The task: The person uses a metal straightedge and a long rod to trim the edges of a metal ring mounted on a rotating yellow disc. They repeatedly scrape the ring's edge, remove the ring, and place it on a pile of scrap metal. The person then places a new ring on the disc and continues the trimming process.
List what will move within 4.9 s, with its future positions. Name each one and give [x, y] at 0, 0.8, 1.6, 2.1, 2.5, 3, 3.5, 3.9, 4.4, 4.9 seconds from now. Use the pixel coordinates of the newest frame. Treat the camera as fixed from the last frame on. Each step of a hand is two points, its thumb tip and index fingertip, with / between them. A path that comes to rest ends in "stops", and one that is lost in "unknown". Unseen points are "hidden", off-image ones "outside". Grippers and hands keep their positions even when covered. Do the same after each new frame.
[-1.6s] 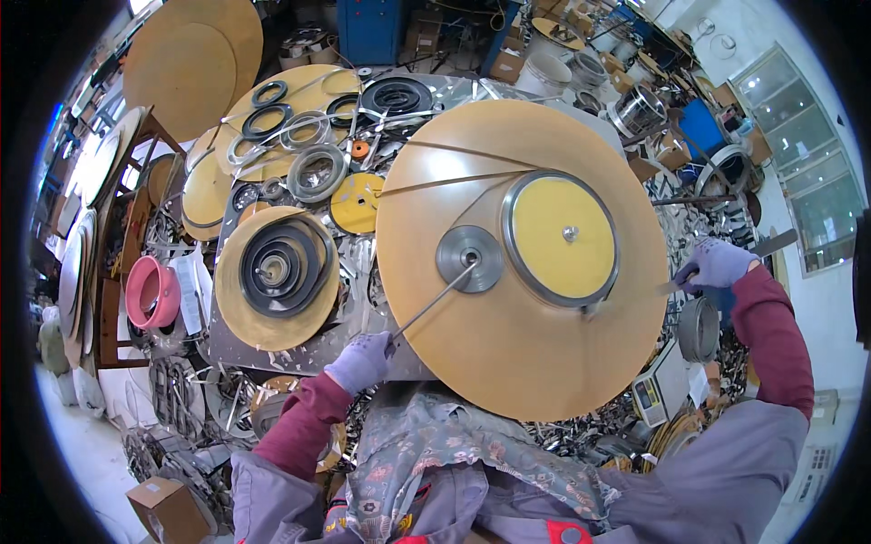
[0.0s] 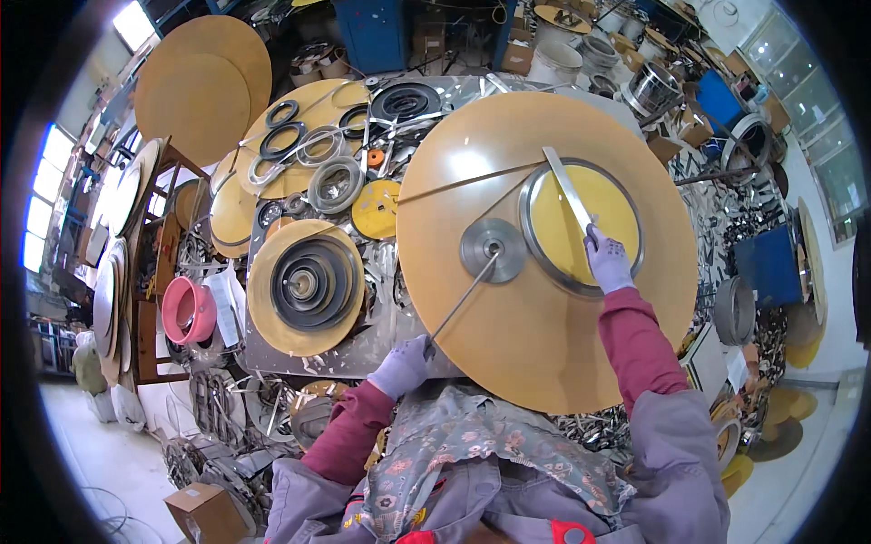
flat metal straightedge: [574, 204] [572, 203] [325, 369] [309, 366] [418, 185] [320, 218] [635, 154] [724, 208] [680, 277] [582, 200]
long thin metal rod: [461, 299] [466, 302] [469, 329] [475, 324] [480, 321] [476, 323] [474, 316] [466, 308] [451, 314] [453, 321]
small steel strip spool: [493, 250] [496, 252] [490, 253] [485, 253] [493, 260] [497, 261] [500, 262] [498, 259] [484, 267] [484, 272]
left hand: [431, 351]/[427, 351] [432, 352]/[428, 352] [455, 362]/[456, 357] [461, 352]/[457, 334] [457, 366]/[457, 360] [456, 370]/[451, 361] [438, 372]/[434, 367] [426, 357]/[420, 355] [412, 364]/[407, 363] [416, 370]/[410, 368]
right hand: [587, 241]/[592, 230] [590, 245]/[594, 233] [330, 363]/[327, 365] [322, 354]/[296, 341] [421, 196]/[416, 186] [339, 214]/[333, 212] [650, 160]/[646, 148] [719, 217]/[717, 199] [677, 286]/[670, 274] [598, 232]/[601, 223]

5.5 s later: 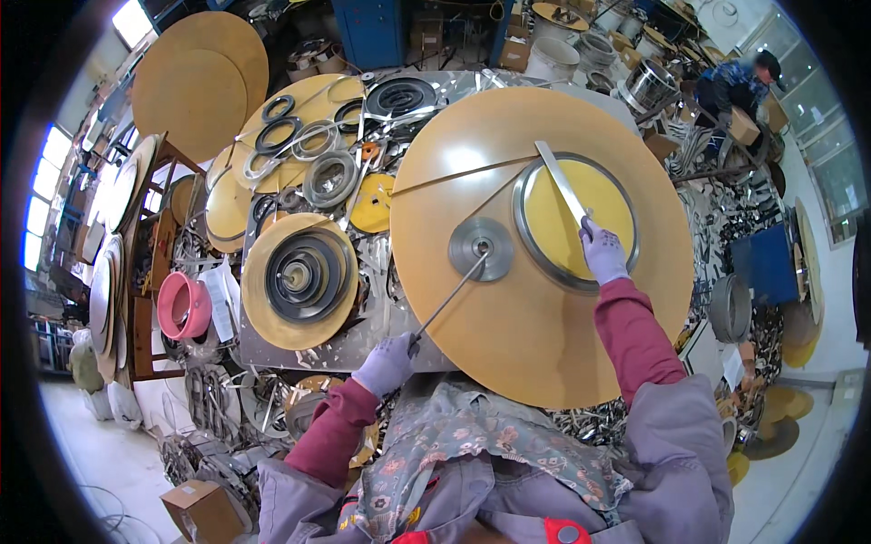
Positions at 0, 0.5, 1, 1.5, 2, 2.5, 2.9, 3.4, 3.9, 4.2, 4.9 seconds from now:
flat metal straightedge: [568, 194] [572, 194] [568, 194] [567, 195] [567, 194] [567, 196] [565, 197] [565, 199] [442, 244] [323, 343] [297, 208]
long thin metal rod: [450, 296] [456, 293] [455, 288] [456, 289] [458, 296] [460, 298] [459, 298] [464, 297] [471, 309] [475, 327] [471, 316]
left hand: [416, 349]/[409, 347] [422, 346]/[416, 344] [421, 342]/[417, 340] [421, 340]/[417, 341] [422, 346]/[416, 346] [423, 348]/[416, 347] [421, 349]/[414, 348] [426, 348]/[422, 347] [443, 361]/[441, 355] [458, 362]/[460, 353] [453, 361]/[452, 353]
right hand: [583, 232]/[587, 222] [588, 234]/[591, 222] [584, 232]/[592, 223] [582, 233]/[592, 224] [583, 233]/[591, 226] [583, 233]/[590, 225] [582, 235]/[589, 228] [587, 242]/[594, 231] [468, 249]/[452, 234] [327, 343]/[321, 344] [317, 192]/[309, 195]

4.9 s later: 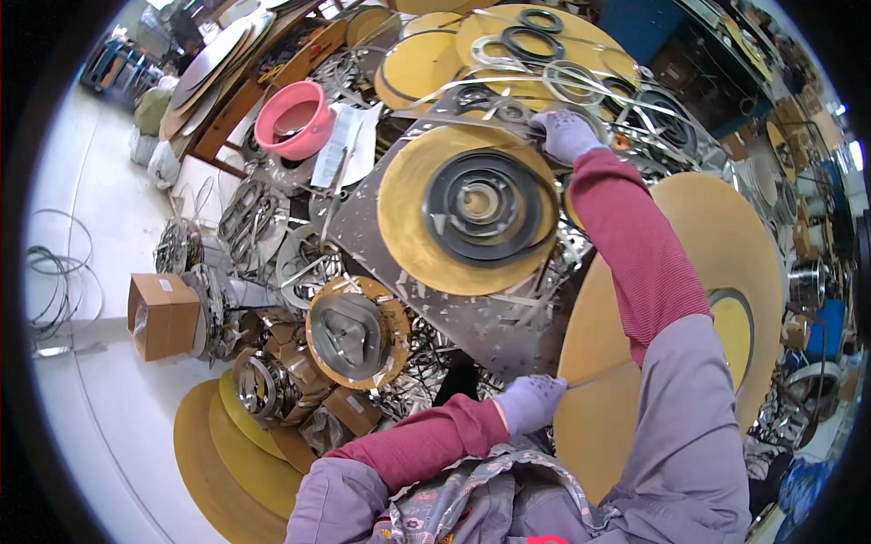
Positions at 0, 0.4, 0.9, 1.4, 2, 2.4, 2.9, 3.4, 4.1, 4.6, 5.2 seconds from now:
flat metal straightedge: [510, 129] [718, 242] [791, 360] [681, 199] [590, 183] [782, 344] [775, 463] [735, 364] [726, 338] stops
long thin metal rod: [596, 375] [604, 362] [602, 352] [602, 363] [598, 381] [599, 358] [602, 351] [589, 353] [599, 343] stops
small steel strip spool: [652, 337] [655, 334] [655, 331] [654, 338] [642, 352] [653, 334] [655, 336] [645, 335] [654, 329] stops
left hand: [548, 400]/[551, 391] [538, 388]/[537, 379] [538, 373]/[533, 366] [533, 386]/[534, 378] [538, 407]/[536, 397] [533, 381]/[530, 373] [537, 368]/[530, 362] [525, 370]/[517, 364] [535, 364]/[530, 357] stops
right hand: [546, 134]/[532, 128] [736, 276]/[733, 262] [786, 357]/[795, 348] [696, 225]/[693, 218] [617, 201]/[611, 187] [775, 344]/[787, 328] [768, 466]/[776, 458] [731, 407]/[739, 392] [708, 373]/[714, 364] stops

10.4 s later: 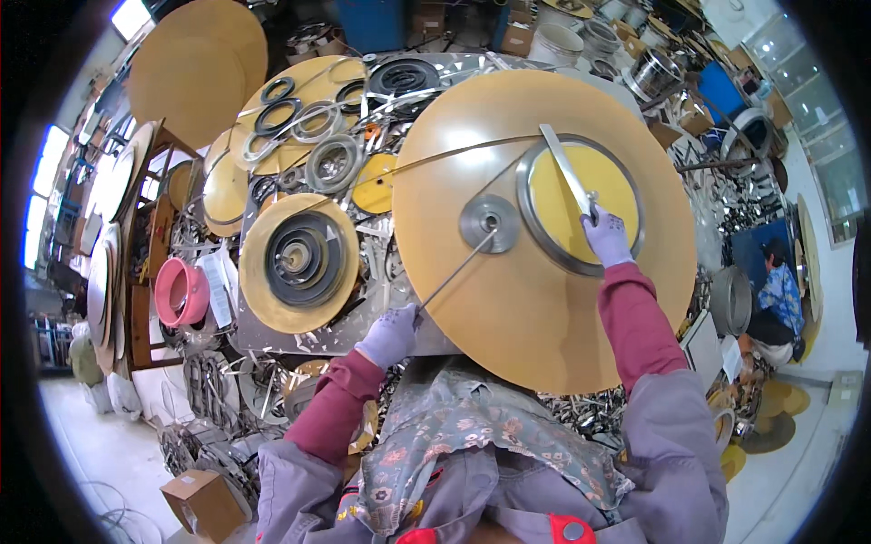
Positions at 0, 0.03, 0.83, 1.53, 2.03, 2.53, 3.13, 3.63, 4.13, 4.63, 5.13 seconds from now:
flat metal straightedge: [572, 178] [570, 178] [570, 180] [565, 192] [618, 220] [674, 288] [652, 316] stops
long thin metal rod: [456, 272] [458, 272] [465, 276] [456, 266] [453, 263] [454, 252] [424, 325] [371, 311] [377, 281] stops
small steel strip spool: [489, 223] [490, 225] [498, 230] [492, 217] [491, 211] [498, 203] [507, 286] stops
thin dark filler strip: [456, 151] [456, 151] [456, 151] [456, 151] [456, 151] [456, 151] [456, 151] [456, 151] [423, 171] [438, 157] [506, 125]
left hand: [416, 323]/[414, 320] [416, 322]/[414, 318] [421, 324]/[419, 319] [423, 321]/[420, 315] [428, 319]/[426, 315] [431, 306]/[423, 306] [408, 385]/[402, 383] [380, 346]/[363, 337] [346, 211]/[337, 188] [351, 190]/[353, 179] [482, 173]/[469, 139]
right hand: [586, 217]/[595, 209] [586, 217]/[595, 209] [582, 220]/[591, 215] [581, 232]/[590, 217] [625, 266]/[638, 248] [662, 313]/[678, 298] [629, 285]/[631, 276] [507, 226]/[510, 220] [385, 185]/[375, 171] [387, 201]/[391, 191] [502, 304]/[526, 272]

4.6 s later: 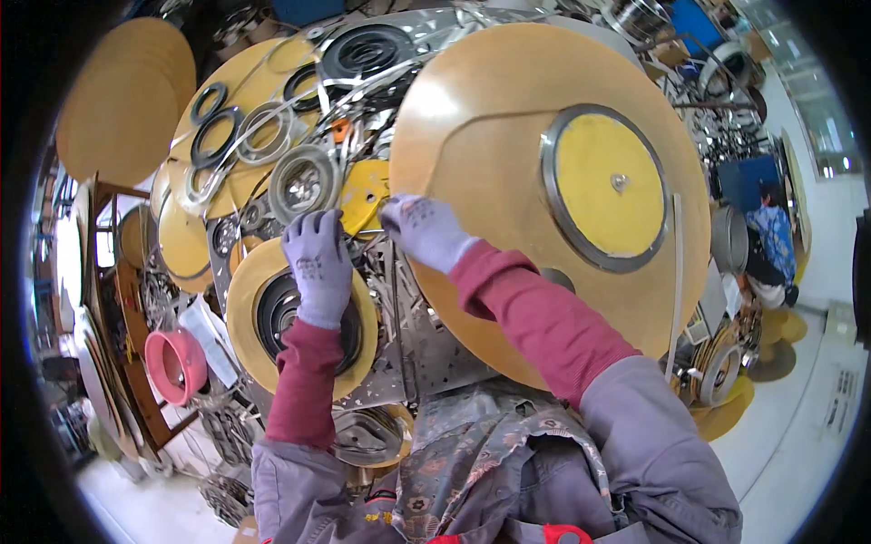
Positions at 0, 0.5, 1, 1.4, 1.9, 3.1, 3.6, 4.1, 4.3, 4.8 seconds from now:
small steel strip spool: [558, 282] [543, 311] [573, 323] [573, 323] [573, 323] [573, 323] [573, 323] [573, 323] hidden hidden
metal welding probe with cable: hidden hidden hidden hidden hidden [634, 327] [699, 398] hidden hidden hidden
thin dark filler strip: [435, 152] [502, 93] [533, 262] [525, 258] [578, 268] hidden hidden hidden hidden hidden
left hand: [339, 228]/[337, 213] [492, 163]/[470, 123] [554, 233]/[531, 221] [545, 254]/[536, 243] [598, 285]/[594, 269] [595, 298]/[609, 276] [589, 296]/[600, 275] [643, 340]/[658, 315] [664, 321]/[676, 291] [652, 248]/[663, 225]
right hand: [387, 229]/[388, 212] [544, 323]/[566, 284] [689, 361]/[695, 352] [637, 328]/[640, 315] [655, 376]/[650, 368] [671, 361]/[650, 367] [686, 432]/[686, 427] [651, 316]/[656, 303] [684, 343]/[689, 332] [693, 376]/[703, 377]

